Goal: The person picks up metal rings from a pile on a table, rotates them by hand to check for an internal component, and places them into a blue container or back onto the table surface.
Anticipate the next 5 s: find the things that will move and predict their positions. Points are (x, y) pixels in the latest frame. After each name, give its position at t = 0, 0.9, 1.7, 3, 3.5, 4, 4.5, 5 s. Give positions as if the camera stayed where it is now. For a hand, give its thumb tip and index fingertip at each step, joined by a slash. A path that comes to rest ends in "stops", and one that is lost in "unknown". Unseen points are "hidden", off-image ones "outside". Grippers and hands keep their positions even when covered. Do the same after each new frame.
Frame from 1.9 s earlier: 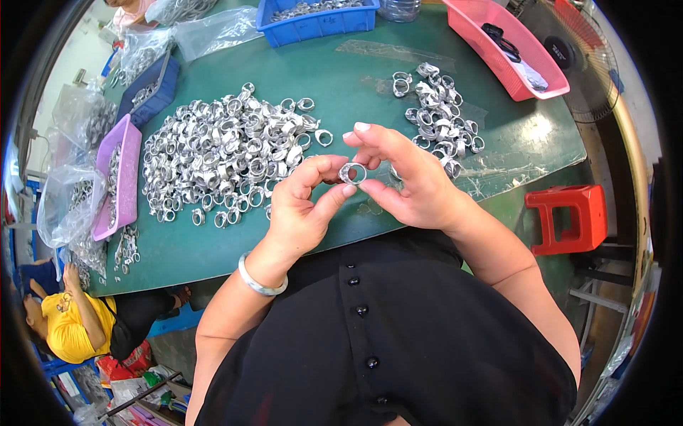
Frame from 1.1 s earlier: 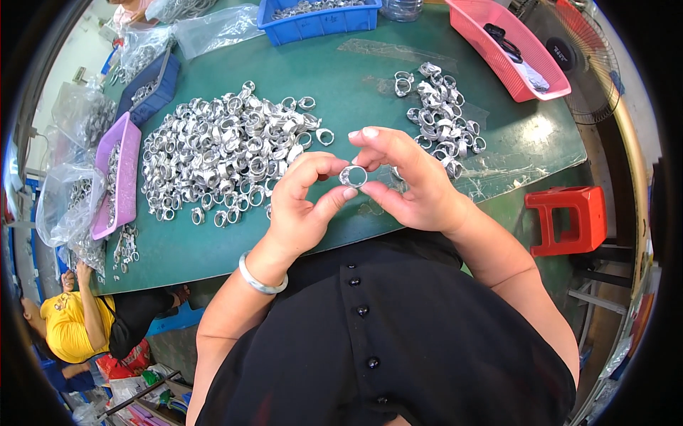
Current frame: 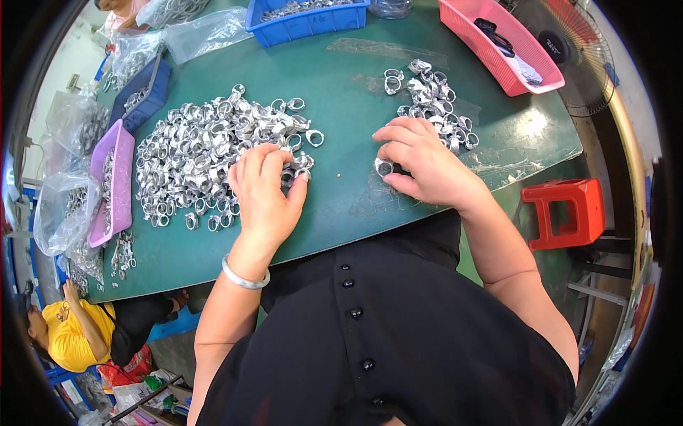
silver metal ring: (384, 167) (346, 174) (326, 173) (287, 153) hidden hidden hidden hidden
silver metal ring: hidden hidden hidden (379, 155) (361, 115) stops
left hand: (300, 177)/(290, 160) (333, 179)/(342, 166) (311, 178)/(337, 156) (284, 165)/(283, 142) (314, 176)/(300, 146) (341, 168)/(340, 142) (332, 153)/(336, 139) (330, 158)/(332, 139)
right hand: (393, 177)/(387, 157) (360, 184)/(345, 156) (391, 158)/(385, 134) (385, 165)/(365, 127) (365, 123)/(347, 107) (369, 111)/(352, 97) stops

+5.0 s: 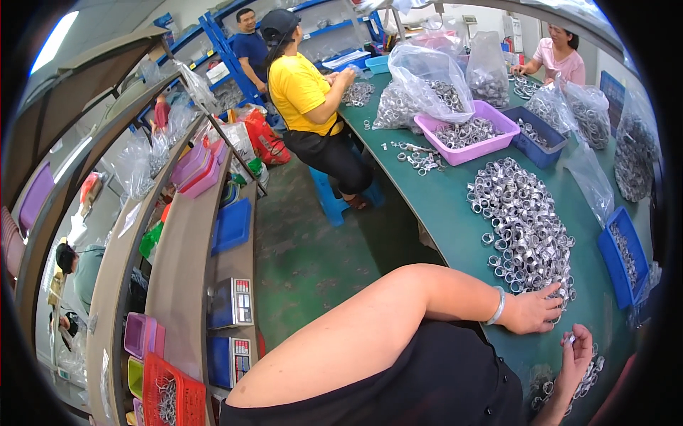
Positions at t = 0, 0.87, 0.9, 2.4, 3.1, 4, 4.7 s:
left hand: (539, 330)/(550, 326) (533, 332)/(550, 326) (532, 332)/(550, 326) (528, 320)/(546, 318) (524, 323)/(544, 321) (522, 325)/(541, 323) (526, 337)/(545, 338)

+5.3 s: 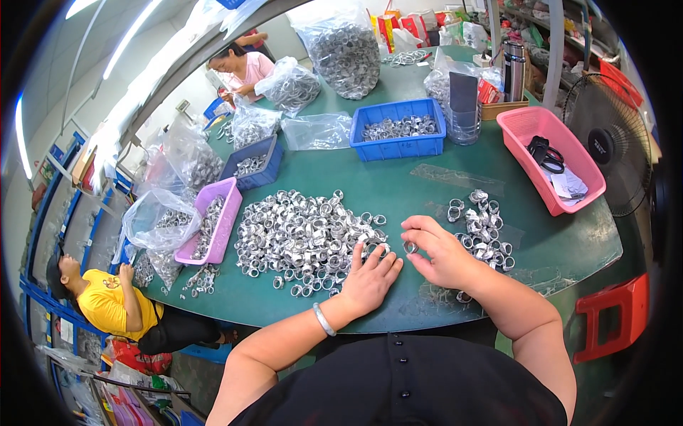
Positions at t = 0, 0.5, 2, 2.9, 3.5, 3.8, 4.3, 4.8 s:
silver metal ring: (410, 247) (409, 251) (408, 238) (410, 235) (408, 238) (408, 238) (401, 232) (391, 246)
left hand: (389, 277)/(398, 260) (398, 272)/(401, 252) (410, 249)/(403, 228) (399, 235)/(413, 232) (395, 234)/(412, 242) (395, 234)/(413, 242) (389, 230)/(404, 236) (386, 254)/(386, 237)
right hand: (412, 255)/(406, 238) (411, 259)/(408, 243) (418, 248)/(409, 217) (420, 241)/(414, 221) (417, 241)/(415, 229) (417, 242)/(415, 230) (451, 209)/(444, 201) (465, 216)/(449, 206)

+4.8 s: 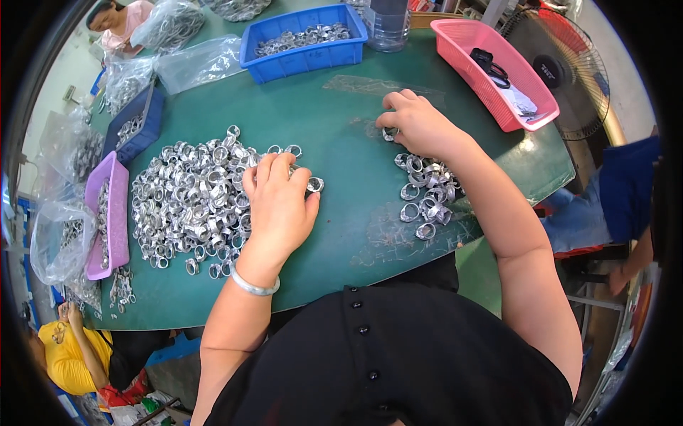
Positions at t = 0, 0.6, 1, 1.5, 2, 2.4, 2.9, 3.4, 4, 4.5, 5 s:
silver metal ring: (391, 132) (340, 169) (333, 174) (335, 175) (328, 167) (336, 176) (336, 174) (335, 172) (333, 171) (316, 177) (316, 177)
left hand: (311, 195)/(306, 173) (337, 186)/(323, 168) (336, 190)/(325, 172) (341, 195)/(327, 170) (324, 182)/(324, 153) (329, 189)/(330, 157) (328, 188)/(327, 156) (327, 187)/(325, 154) (333, 188)/(328, 154) (288, 169)/(279, 156) (313, 189)/(308, 175)
right hand: (400, 133)/(380, 122) (351, 174)/(339, 158) (352, 182)/(331, 142) (353, 183)/(333, 143) (347, 188)/(332, 147) (349, 185)/(341, 159) (351, 178)/(344, 158) (354, 175)/(342, 157) (351, 178)/(342, 155) (406, 112)/(398, 98) (398, 127)/(386, 112)

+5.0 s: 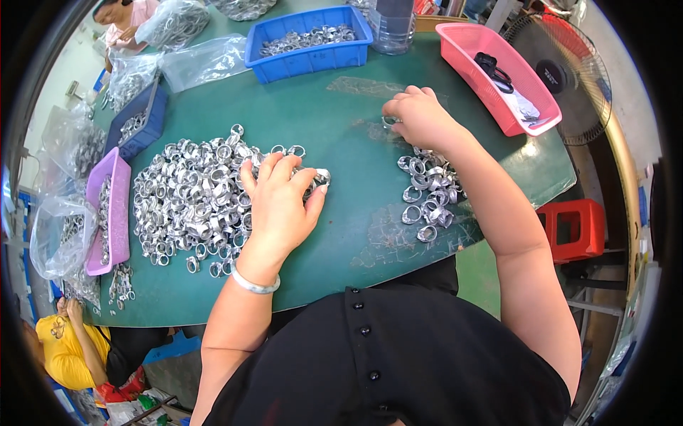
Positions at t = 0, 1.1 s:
silver metal ring: (391, 120) (342, 166)
left hand: (317, 189)/(312, 175) (337, 191)/(323, 165)
right hand: (402, 129)/(391, 114) (359, 175)/(335, 152)

